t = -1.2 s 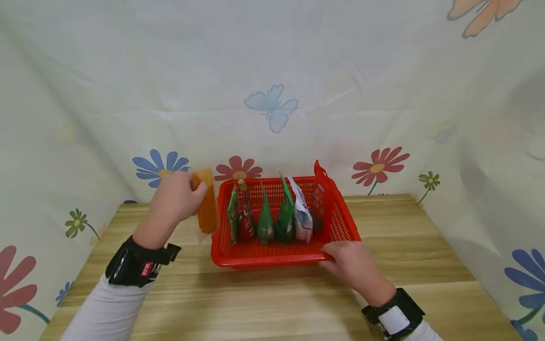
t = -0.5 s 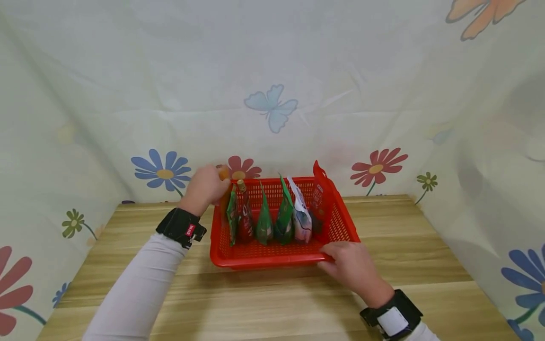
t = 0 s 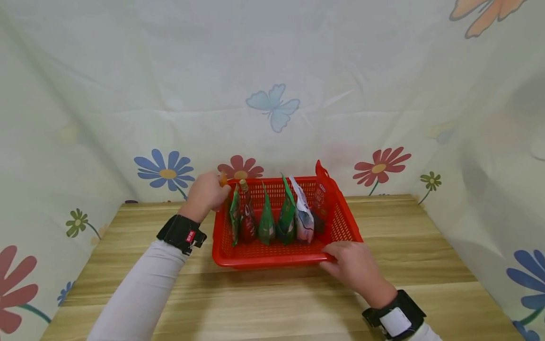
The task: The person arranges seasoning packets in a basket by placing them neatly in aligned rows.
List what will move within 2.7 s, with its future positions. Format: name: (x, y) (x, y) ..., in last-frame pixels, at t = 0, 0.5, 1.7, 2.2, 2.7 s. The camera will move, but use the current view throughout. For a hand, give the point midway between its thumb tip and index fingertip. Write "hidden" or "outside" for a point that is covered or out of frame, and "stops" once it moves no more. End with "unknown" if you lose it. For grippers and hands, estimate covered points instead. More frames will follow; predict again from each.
left hand: (231, 190) (234, 198) (237, 216) stops

